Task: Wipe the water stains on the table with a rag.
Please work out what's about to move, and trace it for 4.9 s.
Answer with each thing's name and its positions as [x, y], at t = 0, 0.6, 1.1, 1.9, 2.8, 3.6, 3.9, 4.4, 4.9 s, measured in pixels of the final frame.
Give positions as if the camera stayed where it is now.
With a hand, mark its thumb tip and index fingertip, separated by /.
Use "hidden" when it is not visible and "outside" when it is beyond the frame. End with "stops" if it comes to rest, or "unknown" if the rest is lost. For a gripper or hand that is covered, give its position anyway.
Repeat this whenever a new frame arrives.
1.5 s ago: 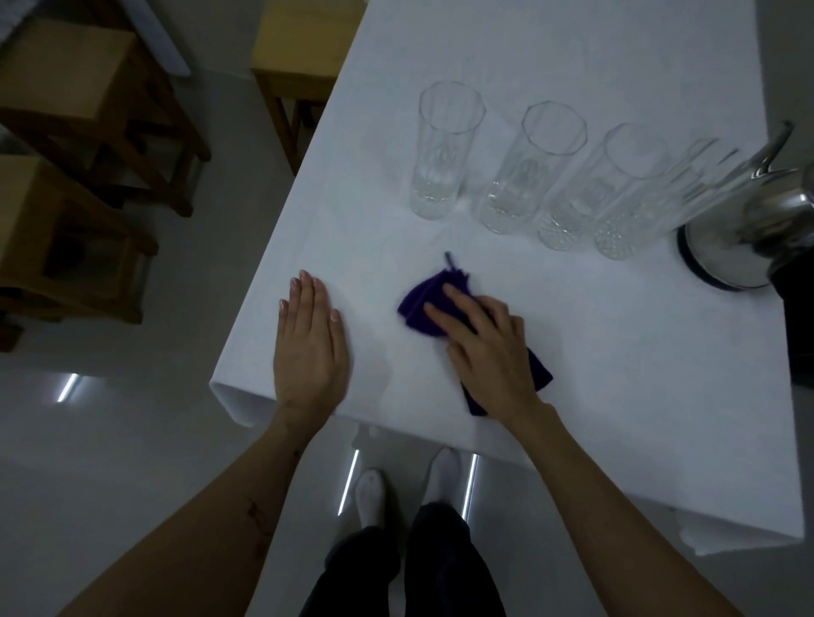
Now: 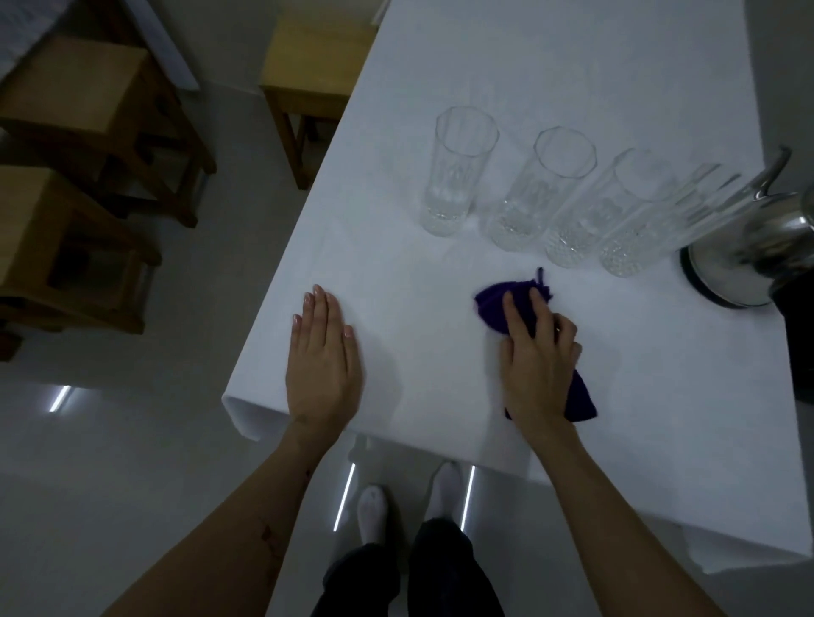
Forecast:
purple rag: [534, 343] [426, 330] [421, 363] [500, 429] [606, 427] [442, 315] [481, 417] [689, 424] [733, 396]
left hand: [344, 330]/[325, 297] [342, 329]/[324, 295] [332, 326]/[322, 293] [340, 328]/[324, 296] [348, 330]/[327, 297] [335, 326]/[324, 295] [344, 327]/[325, 295] [397, 330]/[365, 299] [711, 358]/[693, 325]
right hand: [516, 339]/[513, 303] [417, 335]/[390, 305] [402, 369]/[375, 352] [482, 438]/[457, 409] [595, 430]/[576, 389] [425, 326]/[409, 297] [462, 432]/[442, 410] [709, 423]/[712, 385] [765, 403]/[778, 388]

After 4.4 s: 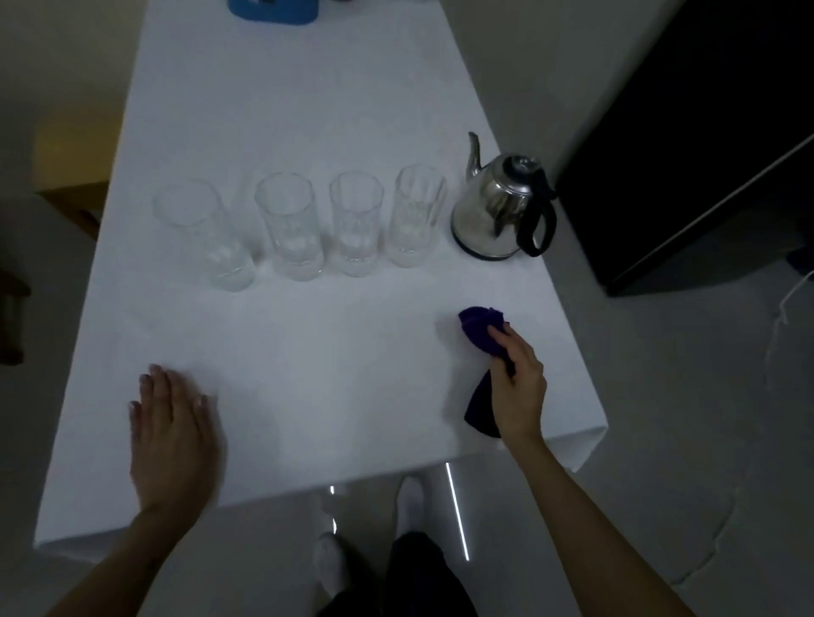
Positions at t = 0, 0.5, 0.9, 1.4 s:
purple rag: [488, 366] [517, 329] [513, 328] [511, 326]
left hand: [201, 399]/[170, 381] [484, 308]/[468, 287] [485, 276]/[473, 277] [510, 353]/[494, 327]
right hand: [500, 360]/[492, 330] [535, 326]/[544, 310] [533, 334]/[533, 324] [526, 344]/[530, 311]

